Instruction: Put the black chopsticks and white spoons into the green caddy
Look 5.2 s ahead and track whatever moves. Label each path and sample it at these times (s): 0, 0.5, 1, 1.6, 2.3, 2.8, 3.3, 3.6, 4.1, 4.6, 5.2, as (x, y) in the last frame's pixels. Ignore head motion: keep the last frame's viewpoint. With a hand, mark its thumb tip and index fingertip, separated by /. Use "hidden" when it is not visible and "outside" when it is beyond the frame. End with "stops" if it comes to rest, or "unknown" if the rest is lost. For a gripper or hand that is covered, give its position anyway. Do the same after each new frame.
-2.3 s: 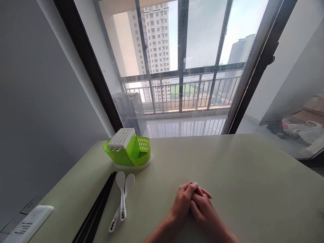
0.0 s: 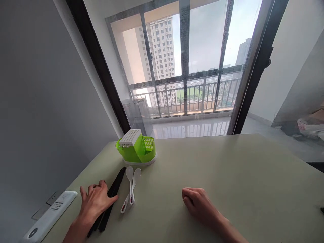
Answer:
pair of black chopsticks: (109, 195) (109, 197) (110, 197) (110, 195) (105, 194) (111, 194) (120, 195) (125, 195) (167, 197) (173, 196) (173, 202)
pair of black chopsticks: (111, 196) (111, 198) (111, 198) (111, 195) (106, 195) (112, 195) (121, 195) (126, 196) (169, 197) (174, 196) (175, 202)
pair of black chopsticks: (113, 199) (112, 198) (113, 198) (112, 196) (107, 195) (113, 196) (122, 196) (127, 196) (170, 198) (176, 196) (178, 202)
left hand: (116, 194)/(106, 188) (112, 194)/(110, 191) (112, 193)/(110, 193) (108, 196)/(109, 195) (104, 196)/(107, 190) unknown

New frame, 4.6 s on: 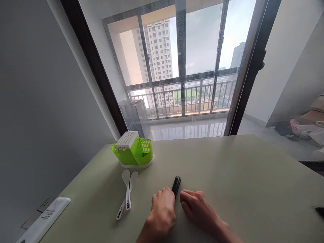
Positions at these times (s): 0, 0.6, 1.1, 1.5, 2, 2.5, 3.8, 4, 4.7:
bunch of white spoons: (128, 192) (128, 192) (128, 192) (127, 188) (130, 188) (155, 188) (195, 193) (195, 194) (199, 202)
pair of black chopsticks: (171, 200) (171, 206) (172, 209) stops
pair of black chopsticks: (173, 200) (173, 206) (174, 209) stops
pair of black chopsticks: (174, 200) (176, 206) (176, 209) stops
left hand: (166, 216)/(170, 199) (175, 208)/(171, 193) (135, 188)/(127, 179) (127, 190)/(122, 193) (129, 191)/(130, 188) (155, 193)/(155, 184) (188, 209)/(191, 191) (188, 210)/(190, 191) (206, 226)/(191, 192)
right hand: (185, 200)/(186, 210) (185, 200)/(187, 210) (185, 200)/(188, 208) (185, 202)/(187, 209) (186, 202)/(183, 209) (185, 184)/(182, 184) (192, 175)/(189, 172) (193, 175)/(188, 172) (195, 173)/(190, 172)

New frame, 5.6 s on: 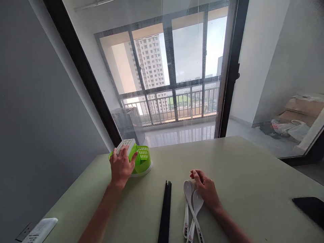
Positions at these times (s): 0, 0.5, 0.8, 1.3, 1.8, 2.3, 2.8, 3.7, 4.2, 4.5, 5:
green utensil caddy: (132, 159) (172, 154) (180, 154) (180, 154) (180, 154) (180, 154) (181, 154) (181, 158) (182, 160) stops
pair of black chopsticks: (164, 212) (164, 212) (164, 212) (164, 212) (164, 212) (164, 212) (164, 212) (164, 212) (164, 212) (149, 190) (148, 189)
left hand: (136, 153)/(129, 146) (186, 150)/(178, 141) (197, 153)/(188, 141) (158, 167)/(157, 164) (159, 181)/(161, 182) (160, 186)/(163, 186) (160, 187)/(163, 187) (167, 194)/(161, 194) (166, 195)/(159, 198) (165, 193)/(160, 198) (164, 191)/(160, 197)
right hand: (194, 171)/(190, 174) (196, 171)/(192, 175) (196, 172)/(192, 174) (194, 172)/(191, 177) (193, 173)/(191, 177) (196, 172)/(198, 165) (196, 171)/(195, 160) (199, 171)/(197, 167) (201, 172)/(198, 169) stops

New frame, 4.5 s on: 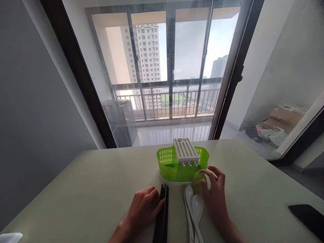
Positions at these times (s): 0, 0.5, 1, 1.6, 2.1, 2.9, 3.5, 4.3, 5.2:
pair of black chopsticks: (159, 215) (158, 214) (153, 215) (132, 192) (121, 189) (121, 176) (125, 181) (130, 181) (140, 176)
left hand: (162, 200)/(156, 205) (160, 198)/(156, 205) (154, 197)/(152, 201) (138, 185)/(138, 187) (137, 182)/(138, 181) (120, 175)/(119, 173) (121, 175)/(121, 171) (130, 179)/(130, 177) (143, 182)/(147, 182)
right hand: (203, 177)/(200, 173) (203, 177)/(200, 174) (204, 176)/(200, 174) (204, 177)/(200, 173) (204, 177)/(201, 172) (201, 182)/(200, 176) (199, 184)/(197, 179) stops

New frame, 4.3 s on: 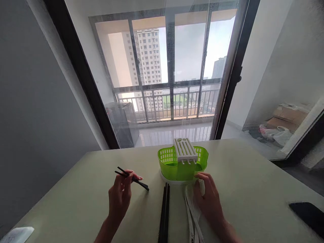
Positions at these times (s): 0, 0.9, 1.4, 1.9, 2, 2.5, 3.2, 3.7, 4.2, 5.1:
pair of black chopsticks: (132, 178) (142, 174) (156, 182) (160, 188) (160, 189) (163, 183) (168, 148) (170, 149) (172, 147) (172, 147)
pair of black chopsticks: (163, 213) (163, 213) (163, 213) (163, 213) (163, 213) (163, 213) (163, 213) (163, 213) (165, 215) (155, 213)
left hand: (132, 177)/(132, 175) (145, 180)/(148, 180) (152, 187)/(157, 196) (157, 196)/(163, 204) (158, 196)/(164, 204) (162, 197)/(167, 207) (157, 190)/(161, 199) (163, 193)/(164, 204) (170, 207)/(164, 206) (159, 204)/(157, 204)
right hand: (198, 182)/(195, 178) (197, 183)/(195, 179) (189, 185)/(186, 183) (153, 180)/(156, 189) (151, 182)/(154, 190) (155, 166)/(158, 176) (166, 125)/(169, 133) (168, 130)/(171, 129) (159, 150)/(158, 152) (170, 163)/(169, 167)

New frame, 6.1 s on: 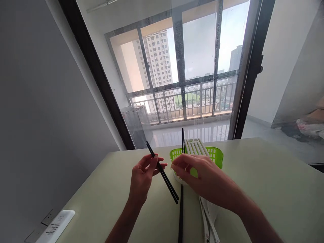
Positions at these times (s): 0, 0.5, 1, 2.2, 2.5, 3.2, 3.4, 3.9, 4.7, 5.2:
pair of black chopsticks: (163, 173) (160, 160) (159, 156) (160, 151) (154, 138) (182, 145) stops
pair of black chopsticks: (181, 214) (181, 214) (181, 214) (181, 214) (181, 214) (181, 214) (181, 214) (181, 214) (154, 185) (167, 179)
left hand: (159, 157)/(158, 156) (152, 152)/(153, 150) (150, 152)/(149, 147) (150, 145)/(149, 144) (145, 132)/(143, 132) (183, 142)/(180, 140) (184, 142)/(180, 138) (180, 187)/(175, 185) (159, 185)/(161, 184) (169, 177)/(169, 173)
right hand: (175, 167)/(174, 172) (173, 173)/(169, 169) (179, 165)/(177, 175) (183, 166)/(184, 174) (204, 150)/(203, 160) (207, 148)/(202, 152) (207, 148)/(202, 153) (196, 154)/(193, 158) (181, 166)/(180, 170) (170, 170)/(166, 163)

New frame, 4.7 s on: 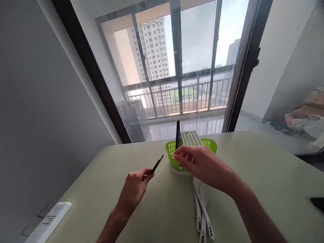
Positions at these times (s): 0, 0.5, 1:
pair of black chopsticks: (149, 176) (162, 170) (168, 174)
left hand: (155, 176)/(156, 175) (164, 168)/(164, 164) (169, 175)/(171, 172)
right hand: (176, 156)/(174, 161) (164, 161)/(161, 154) (162, 162)/(166, 170)

